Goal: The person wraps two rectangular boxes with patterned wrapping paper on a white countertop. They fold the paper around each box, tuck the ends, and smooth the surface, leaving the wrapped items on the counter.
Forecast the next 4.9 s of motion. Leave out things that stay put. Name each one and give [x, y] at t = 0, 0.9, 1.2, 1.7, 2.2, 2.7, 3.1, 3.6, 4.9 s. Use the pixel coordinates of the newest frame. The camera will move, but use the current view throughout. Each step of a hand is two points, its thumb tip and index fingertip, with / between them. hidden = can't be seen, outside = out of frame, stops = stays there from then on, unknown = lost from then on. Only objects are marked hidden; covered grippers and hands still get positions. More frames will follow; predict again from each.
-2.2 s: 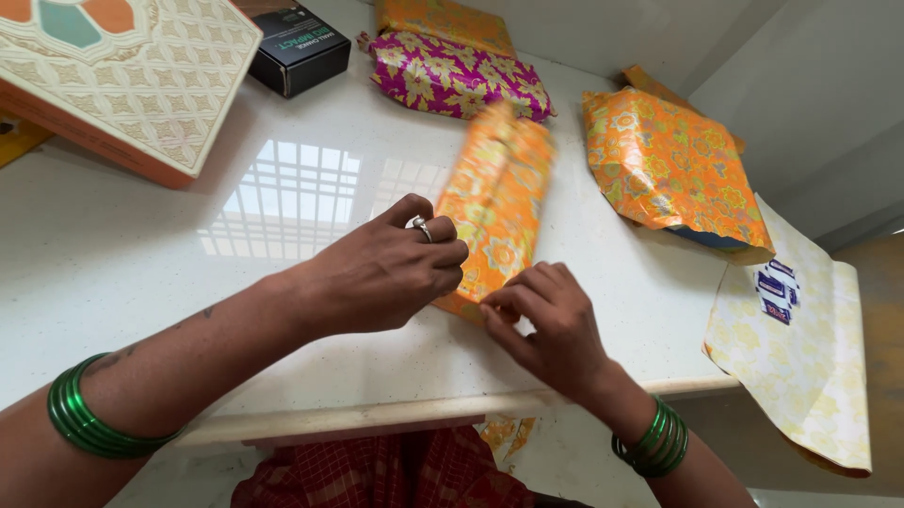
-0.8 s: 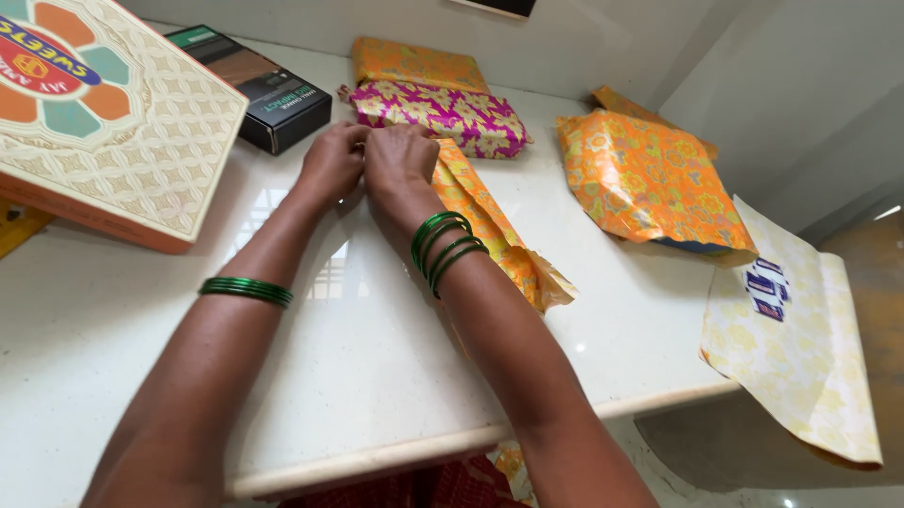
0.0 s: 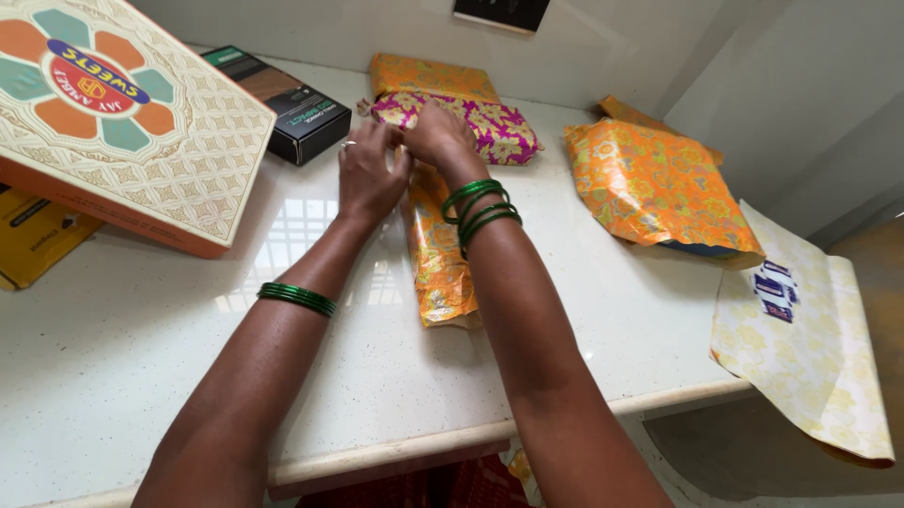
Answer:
small box wrapped in orange floral paper: [438, 226] [447, 213] [448, 210] [449, 210] [452, 202] stops
left hand: [406, 150]/[398, 144] [428, 183]/[420, 181] [428, 184]/[419, 182] [436, 252]/[442, 241] [420, 308]/[440, 295] [429, 316]/[461, 299] [435, 312]/[471, 289] [419, 313]/[444, 286] [457, 308]/[443, 304]
right hand: [400, 139]/[426, 126] [496, 247]/[479, 231] [494, 272]/[476, 241] [483, 281]/[475, 245] [484, 277]/[477, 241] [491, 275]/[484, 231] [527, 293]/[494, 296] [528, 298]/[493, 296] [484, 281]/[488, 268]

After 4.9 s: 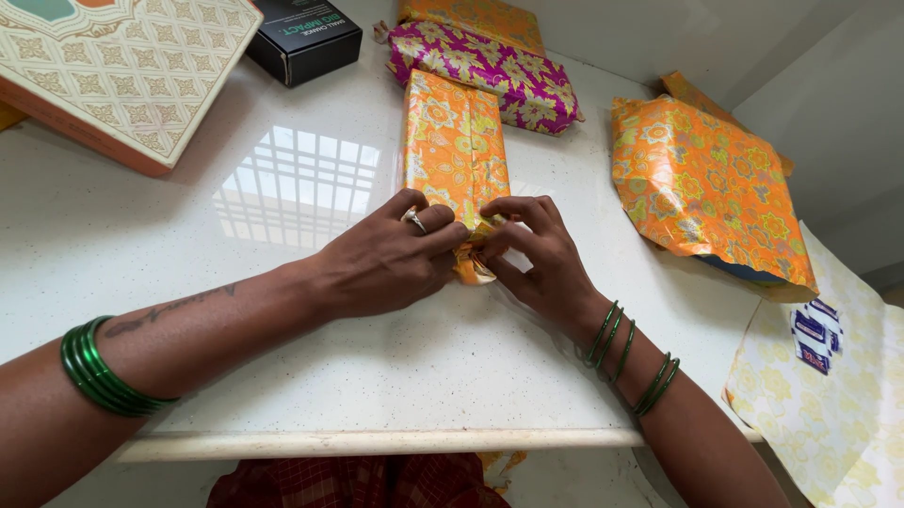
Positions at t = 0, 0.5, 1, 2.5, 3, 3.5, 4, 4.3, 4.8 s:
small box wrapped in orange floral paper: [458, 155] [451, 159] [450, 158] [450, 157] [454, 150] [450, 152] [498, 172] [455, 137] [456, 154]
left hand: [444, 283]/[428, 276] [446, 272]/[451, 239] [452, 254]/[469, 235] [448, 248]/[467, 207] [464, 258]/[503, 224] [459, 239]/[497, 206] [450, 234]/[480, 169] [405, 141]/[386, 53] [365, 134]/[364, 93]
right hand: [482, 259]/[489, 245] [473, 264]/[473, 242] [475, 242]/[493, 217] [471, 248]/[478, 217] [493, 218]/[510, 186] [523, 203]/[526, 176] [533, 195]/[544, 151] [540, 193]/[547, 147] [539, 195]/[554, 150]

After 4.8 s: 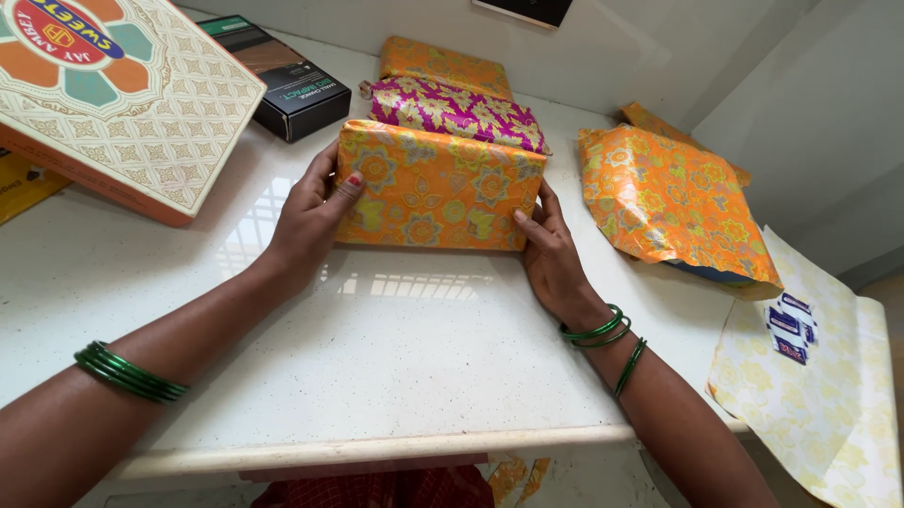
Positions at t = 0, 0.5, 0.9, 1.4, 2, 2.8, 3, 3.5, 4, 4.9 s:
small box wrapped in orange floral paper: [439, 188] [436, 198] [458, 165] [492, 51] [467, 54] [471, 61] stops
black, brown and teal box: [277, 75] [277, 75] [277, 75] [277, 75] [277, 75] [277, 75] [284, 69] [295, 76] [423, 220] [513, 311]
left hand: [357, 177]/[354, 143] [354, 179]/[340, 175] [380, 147]/[375, 128] [427, 22]/[415, 19] [424, 32]/[402, 31] [389, 197]/[396, 152] [347, 217]/[334, 171] [327, 166]/[311, 146] [369, 202]/[364, 174] [378, 343]/[394, 315]
right hand: [516, 216]/[527, 177] [522, 211]/[518, 187] [541, 188]/[534, 177] [562, 66]/[558, 65] [529, 61]/[524, 76] [415, 96]/[420, 56] [305, 154]/[321, 97] [309, 142]/[342, 108] [462, 299]/[481, 248] [566, 385]/[575, 314]

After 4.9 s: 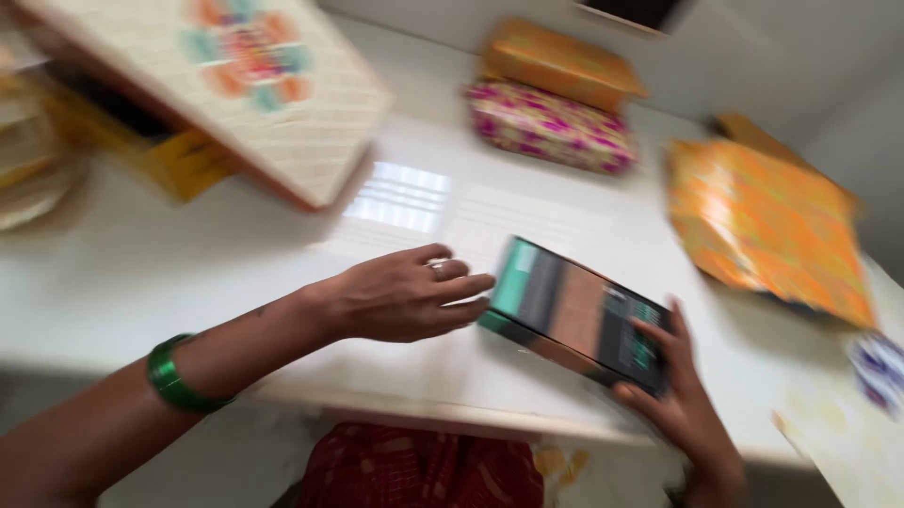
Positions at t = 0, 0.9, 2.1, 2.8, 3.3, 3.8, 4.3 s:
black, brown and teal box: [579, 313] [596, 314] [782, 386] [606, 250] [612, 274] [625, 285] [654, 285]
torn orange floral wrapping sheet: hidden outside [537, 228] [524, 280] [532, 277] [530, 290] [541, 293]
left hand: [458, 318]/[475, 296] outside [522, 237]/[524, 231] [494, 356]/[520, 318] [491, 359]/[511, 323] [500, 369]/[515, 334] [493, 351]/[496, 337]
right hand: [618, 391]/[638, 327] [645, 339]/[653, 307] outside/[861, 421] [663, 343]/[591, 317] [649, 341]/[617, 328] [668, 349]/[631, 335] [701, 358]/[664, 336]

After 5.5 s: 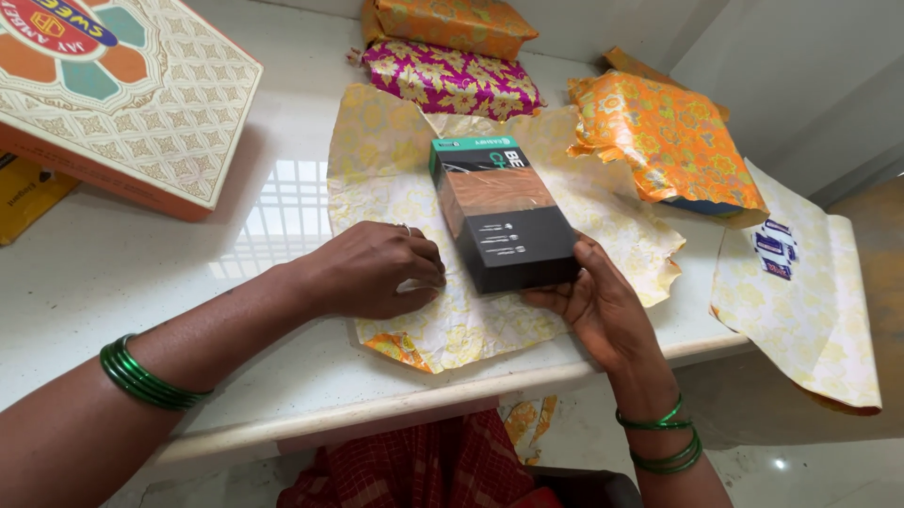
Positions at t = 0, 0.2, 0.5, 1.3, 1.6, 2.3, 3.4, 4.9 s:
black, brown and teal box: [500, 206] [489, 207] [490, 206] [475, 208] [478, 208] [490, 216] [463, 254] [489, 252]
torn orange floral wrapping sheet: [487, 226] [483, 225] [484, 223] [486, 229] [489, 225] [489, 225] [501, 257] [513, 262]
left hand: [430, 295]/[434, 291] [428, 292]/[430, 290] [425, 287]/[428, 285] [336, 176]/[313, 126] [335, 173]/[318, 130] [357, 179]/[324, 133] [420, 189]/[390, 128] [478, 221]/[473, 182]
right hand: [587, 246]/[558, 235] [564, 255]/[545, 234] [541, 287]/[549, 233] [457, 302]/[474, 242] [464, 300]/[481, 244] [474, 302]/[491, 249] [422, 362]/[441, 298] [479, 377]/[474, 331]

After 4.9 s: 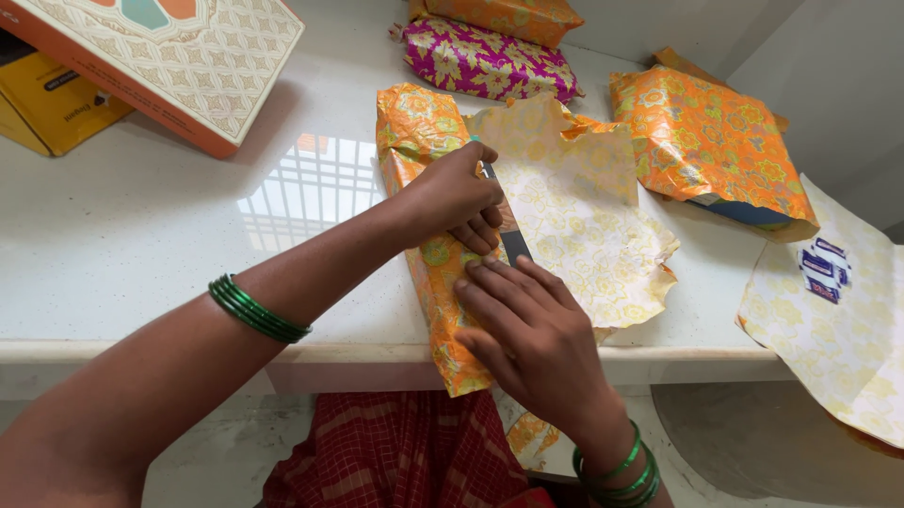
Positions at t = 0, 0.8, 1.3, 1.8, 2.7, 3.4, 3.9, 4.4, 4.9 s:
black, brown and teal box: [497, 220] [494, 198] [494, 194] [494, 197] [531, 215] hidden hidden hidden hidden
torn orange floral wrapping sheet: [520, 233] [519, 216] [521, 215] [518, 206] [557, 227] [492, 225] [465, 252] [456, 240] [449, 243]
left hand: [492, 193]/[493, 158] [429, 131]/[440, 97] [409, 91]/[398, 108] [447, 191]/[423, 186] [485, 257]/[486, 227] [465, 271]/[492, 231] [458, 269]/[495, 234] [456, 258]/[493, 231] [429, 261]/[465, 247]
right hand: [468, 332]/[469, 287] [469, 298]/[465, 267] [474, 304]/[470, 275] [475, 306]/[468, 277] [708, 239]/[709, 223] [507, 396]/[475, 367] [519, 212]/[531, 177] [472, 213]/[483, 171] [451, 217]/[457, 172]

